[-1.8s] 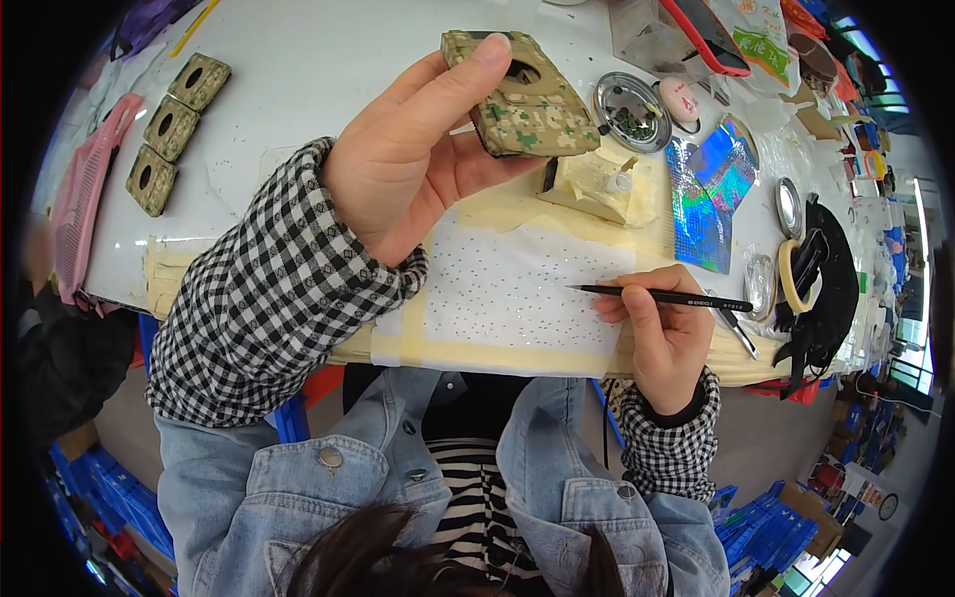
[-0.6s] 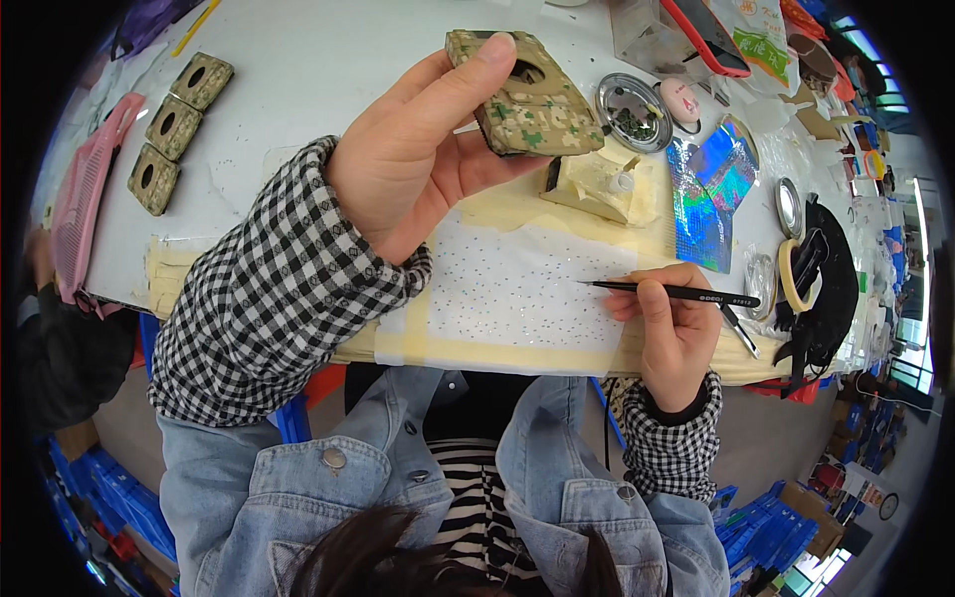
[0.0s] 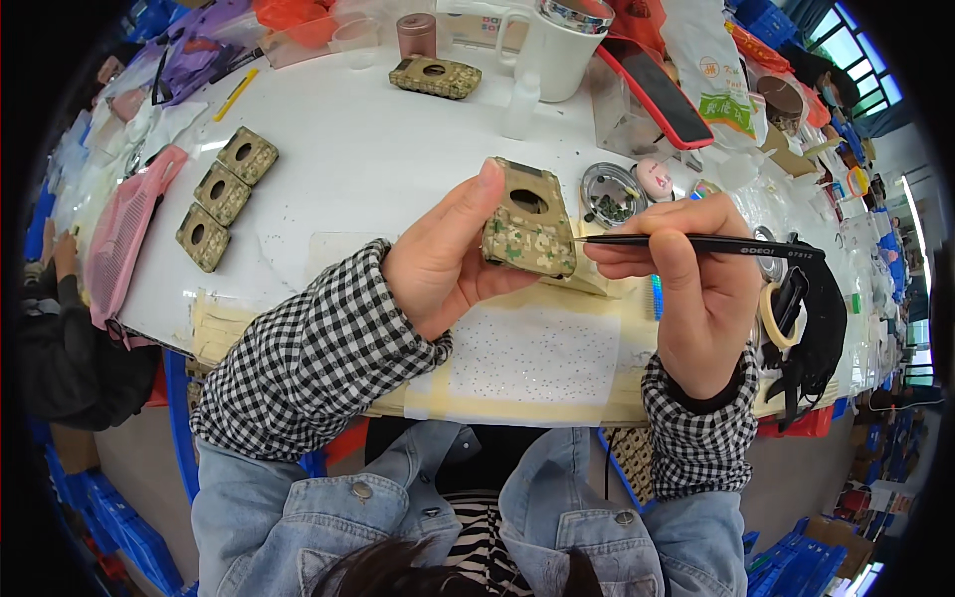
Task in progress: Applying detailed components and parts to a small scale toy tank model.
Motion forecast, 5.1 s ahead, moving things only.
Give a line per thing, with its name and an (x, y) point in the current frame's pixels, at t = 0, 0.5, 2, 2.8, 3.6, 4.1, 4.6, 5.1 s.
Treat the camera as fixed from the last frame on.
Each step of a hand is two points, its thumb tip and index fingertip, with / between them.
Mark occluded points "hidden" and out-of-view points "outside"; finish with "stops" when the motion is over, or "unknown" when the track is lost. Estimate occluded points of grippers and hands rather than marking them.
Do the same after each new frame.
black tweezers: (701, 243) (689, 249) hidden hidden (679, 248) stops
right hand: (671, 227)/(655, 225) (642, 239)/(635, 230) unknown

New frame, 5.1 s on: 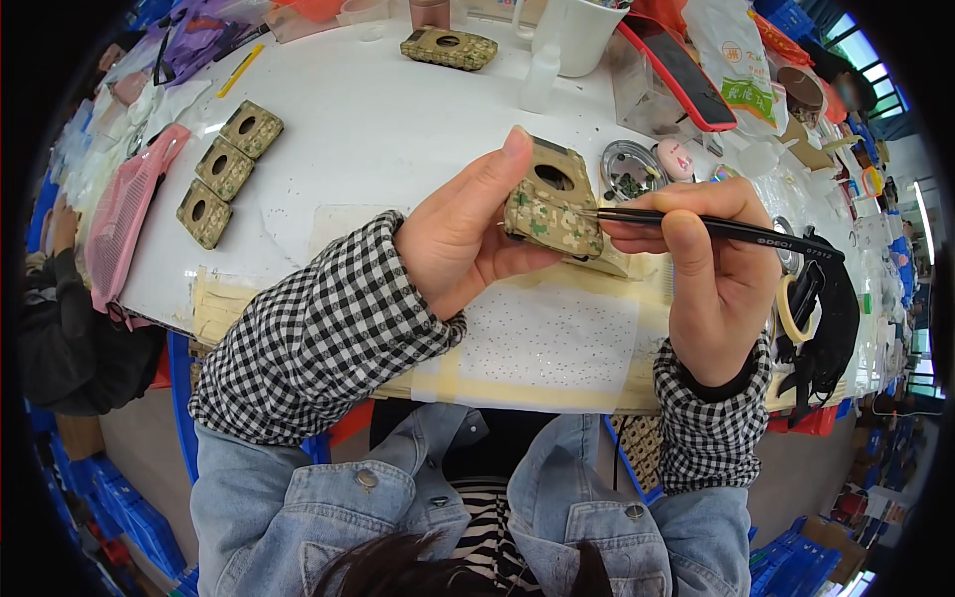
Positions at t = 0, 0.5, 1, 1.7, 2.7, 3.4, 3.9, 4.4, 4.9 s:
camouflage toy tank hull: (554, 197) (553, 198) (538, 183) (536, 190) hidden (548, 205) (533, 176) (536, 161) (538, 165)
black tweezers: (713, 228) (713, 228) (729, 257) (760, 273) (706, 251) (757, 268) (700, 280) (613, 325) (600, 308)
small yellow applicator stick: hidden hidden (628, 229) (715, 224) (653, 209) (713, 225) (618, 239) stops
left hand: (512, 125)/(568, 175) (512, 125)/(566, 177) (489, 123)/(548, 158) (493, 132)/(560, 167) unknown
right hand: (667, 217)/(658, 201) (672, 215)/(662, 200) (689, 225)/(691, 217) (713, 227)/(721, 217) (662, 207)/(654, 202) (724, 221)/(717, 217) (664, 239)/(679, 202) (564, 342)/(563, 312) (552, 320)/(555, 311)

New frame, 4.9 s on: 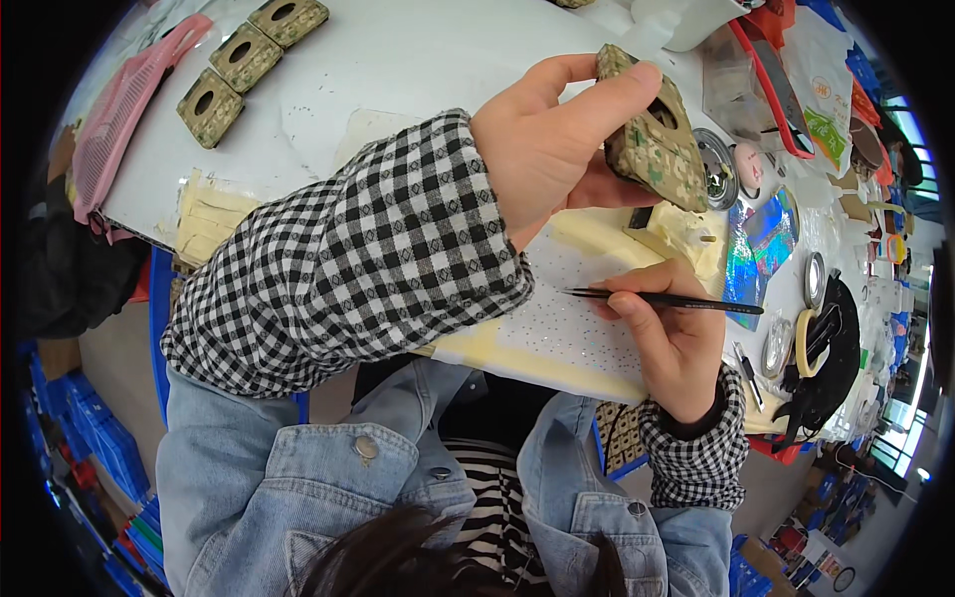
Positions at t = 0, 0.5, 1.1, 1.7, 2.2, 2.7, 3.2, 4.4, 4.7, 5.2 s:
camouflage toy tank hull: (654, 128) (654, 129) (655, 128) (649, 131) (645, 170) stops
black tweezers: (666, 300) (663, 299) (664, 298) (754, 336) (844, 282) (827, 280) stops
left hand: (647, 76)/(638, 85) (659, 80)/(630, 82) (658, 81)/(628, 84) (645, 60)/(634, 93) (632, 65)/(669, 152) (641, 69)/(676, 165) (628, 66)/(674, 162) stops
right hand: (613, 300)/(614, 289) (609, 299)/(611, 291) (611, 296)/(612, 291) (714, 324)/(712, 307) (828, 251)/(798, 238) (779, 247)/(768, 228) (774, 249)/(764, 227) (790, 257)/(774, 231) (793, 265)/(778, 235) (780, 258)/(772, 234)

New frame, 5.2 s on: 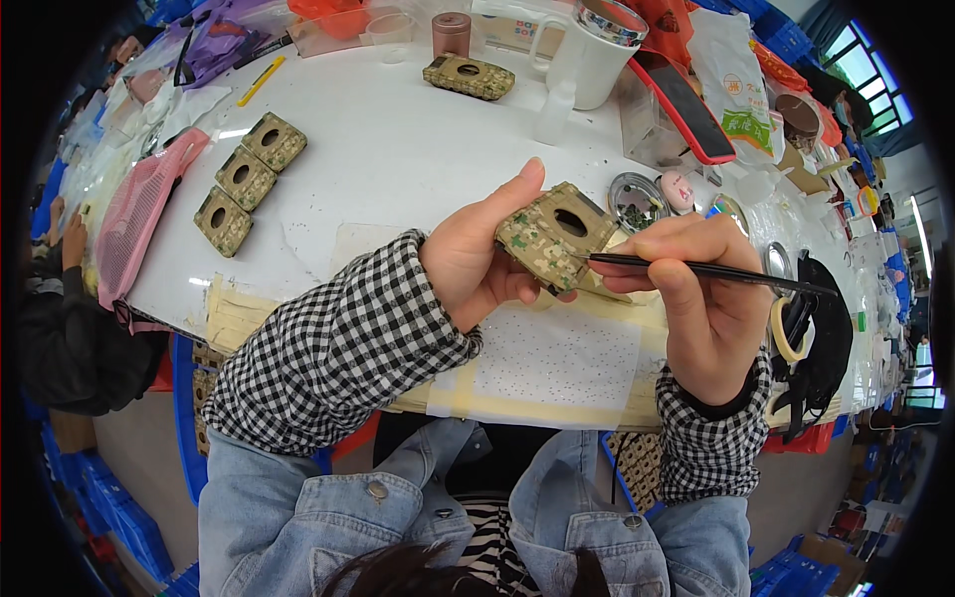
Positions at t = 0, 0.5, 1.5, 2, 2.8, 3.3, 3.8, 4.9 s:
camouflage toy tank hull: (557, 237) (555, 237) (557, 237) (562, 239) (556, 260) (557, 237) (561, 250) (549, 242)
black tweezers: (709, 270) (708, 271) (708, 269) (718, 265) (726, 286) (694, 232) (684, 232) (706, 299)
left hand: (525, 155)/(586, 218) (526, 155)/(583, 217) (524, 156)/(585, 219) (542, 177)/(579, 200) (556, 259)/(571, 186) (563, 249)/(566, 252) (569, 259)/(570, 264) (549, 252)/(563, 247)
right hand: (657, 266)/(653, 250) (645, 269)/(644, 245) (647, 264)/(646, 247) (673, 261)/(663, 240) (672, 286)/(671, 258) (701, 208)/(655, 220) (682, 211)/(646, 229) (636, 298)/(641, 275)

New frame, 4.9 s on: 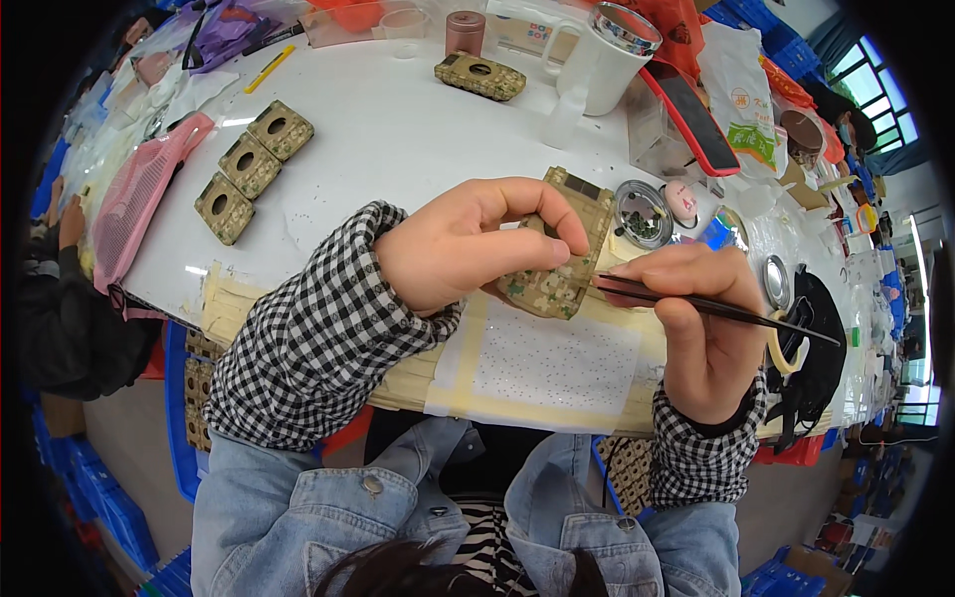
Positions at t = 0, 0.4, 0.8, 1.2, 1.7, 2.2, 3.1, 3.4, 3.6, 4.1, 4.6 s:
black tweezers: (712, 307) (694, 304) (707, 299) (720, 295) (717, 302) (718, 297) (703, 306) (706, 299) (703, 306) (697, 314) (694, 319)
left hand: (559, 254)/(571, 250) (565, 270)/(577, 251) (566, 287)/(577, 256) (551, 277)/(566, 251) (552, 291)/(568, 253) (551, 281)/(566, 244) (547, 261)/(572, 239) (545, 273)/(573, 241) stops
right hand: (644, 303)/(650, 281) (629, 307)/(634, 281) (654, 299)/(649, 274) (690, 296)/(686, 260) (665, 303)/(670, 273) (681, 297)/(680, 265) (650, 308)/(658, 277) (620, 303)/(632, 270) (613, 307)/(630, 269) (608, 326)/(628, 276) (601, 332)/(624, 281)

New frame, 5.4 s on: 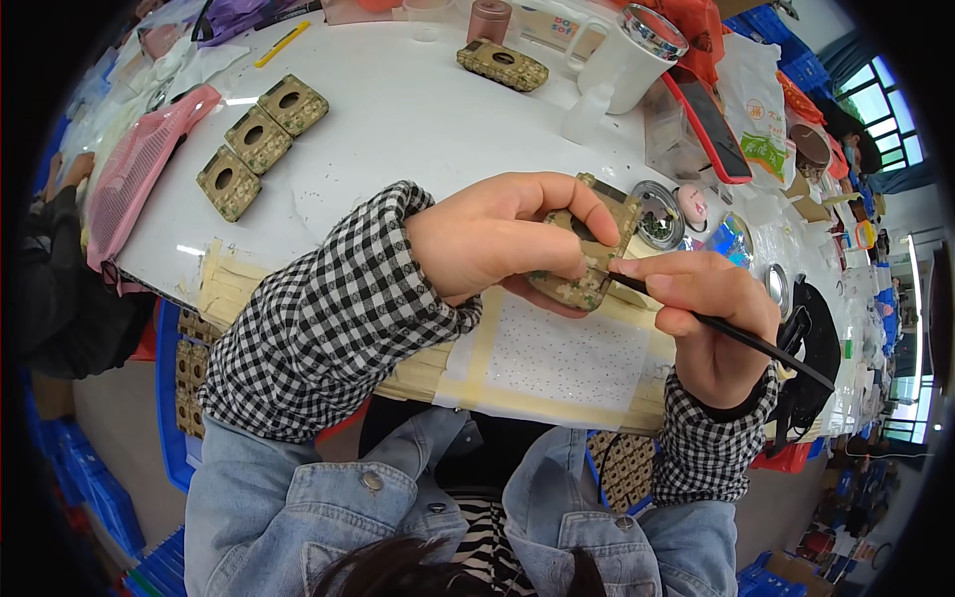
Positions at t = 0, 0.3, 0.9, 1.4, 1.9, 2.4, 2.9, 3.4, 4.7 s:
camouflage toy tank hull: (585, 243) (584, 244) (588, 250) (588, 248) (588, 240) (585, 239) (581, 225) (581, 223) (590, 241)
black tweezers: (718, 324) (720, 320) (729, 245) (741, 258) (740, 259) (736, 258) (735, 258) (733, 246) (721, 238)
left hand: (576, 264)/(605, 239) (578, 265)/(604, 238) (600, 226)/(600, 255) (605, 228)/(602, 255) (603, 224)/(602, 244) (600, 226)/(599, 241) (593, 211)/(598, 226) (592, 205)/(595, 228) (602, 254)/(603, 255)
right hand: (628, 327)/(650, 286) (631, 324)/(652, 277) (728, 231)/(692, 227) (721, 244)/(701, 223) (709, 246)/(695, 222) (695, 246)/(687, 220) (708, 246)/(691, 223) (731, 232)/(696, 221) (717, 221)/(682, 223)

